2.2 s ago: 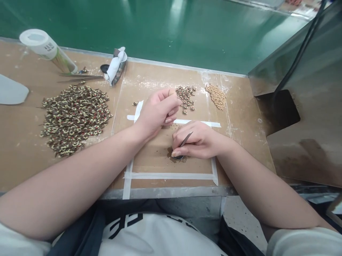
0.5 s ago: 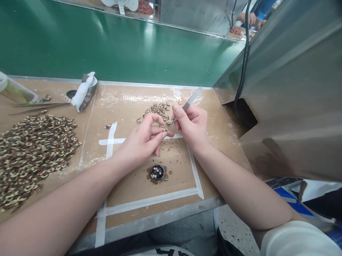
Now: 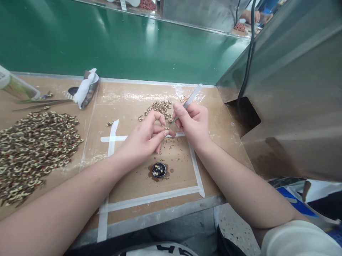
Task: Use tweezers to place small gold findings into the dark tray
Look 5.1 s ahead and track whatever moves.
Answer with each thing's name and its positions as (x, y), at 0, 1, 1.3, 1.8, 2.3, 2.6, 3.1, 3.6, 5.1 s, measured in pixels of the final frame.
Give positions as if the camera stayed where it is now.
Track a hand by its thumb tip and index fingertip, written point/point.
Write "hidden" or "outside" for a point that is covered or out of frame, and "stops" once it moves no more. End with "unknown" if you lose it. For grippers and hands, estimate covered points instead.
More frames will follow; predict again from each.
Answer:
metal tweezers: (185, 106) (188, 105) (189, 105) (190, 106) (202, 98) (200, 101) (201, 96) (194, 96) (198, 99)
scraper blade wrapped in white: (86, 88) (86, 88) (86, 88) (86, 88) (86, 88) (86, 88) (86, 77) (138, 68) (87, 54)
left hand: (169, 131)/(164, 127) (169, 130)/(158, 127) (168, 131)/(157, 127) (168, 130)/(162, 121) (143, 99)/(138, 99) (139, 96)/(137, 93) (96, 86)/(86, 78) (143, 74)/(141, 69) (90, 73)/(95, 66)
right hand: (173, 101)/(175, 120) (175, 100)/(175, 122) (176, 101)/(175, 121) (182, 97)/(177, 115) (198, 86)/(189, 101) (200, 84)/(191, 101) (198, 84)/(189, 99) (196, 82)/(185, 99) (198, 84)/(189, 99)

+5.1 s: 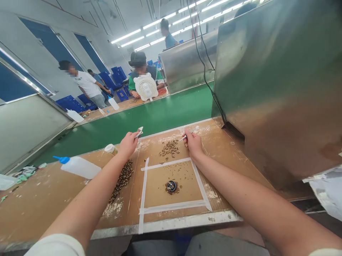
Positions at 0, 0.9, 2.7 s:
metal tweezers: (189, 135) (189, 133) (197, 133)
scraper blade wrapped in white: (138, 133) (172, 167) (182, 168)
left hand: (139, 138)/(141, 135) (166, 175)/(177, 173) (177, 174)/(185, 172)
right hand: (184, 128)/(184, 136) (188, 127)/(187, 135) (191, 128)/(191, 135)

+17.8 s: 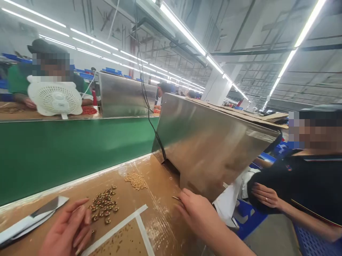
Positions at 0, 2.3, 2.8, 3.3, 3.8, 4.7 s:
metal tweezers: (177, 198) (181, 212) (136, 176) (152, 163) (148, 169) (148, 168)
left hand: (90, 208)/(88, 202) (81, 208)/(78, 208) (81, 210)/(87, 208) (83, 209)/(85, 211) (82, 208)/(77, 211) (75, 217)/(76, 226)
right hand: (178, 205)/(178, 207) (179, 217)/(181, 218) (133, 178)/(131, 180) (153, 156)/(152, 165) (149, 161)/(151, 171) (149, 162)/(149, 170)

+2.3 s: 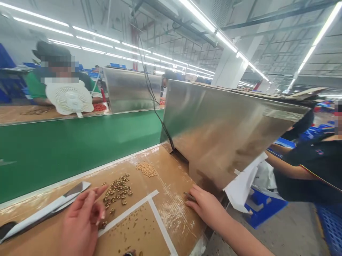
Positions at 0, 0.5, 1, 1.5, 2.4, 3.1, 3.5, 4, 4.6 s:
metal tweezers: (190, 197) (145, 164) (160, 153) (156, 158) (157, 157) (146, 172) (138, 184) (140, 182) (138, 181)
left hand: (98, 190)/(97, 190) (99, 192)/(104, 190) (100, 191)/(104, 193) (100, 191)/(97, 193) (95, 197)/(97, 205) (110, 193)/(118, 201) (119, 195)/(127, 205) (114, 192)/(116, 210) (105, 188)/(108, 208)
right hand: (189, 201)/(190, 202) (142, 166)/(141, 168) (161, 146)/(160, 154) (157, 150)/(159, 159) (157, 151)/(157, 159) (150, 163)/(144, 173) (142, 178)/(135, 189) (140, 175)/(140, 187) (127, 186)/(128, 190)

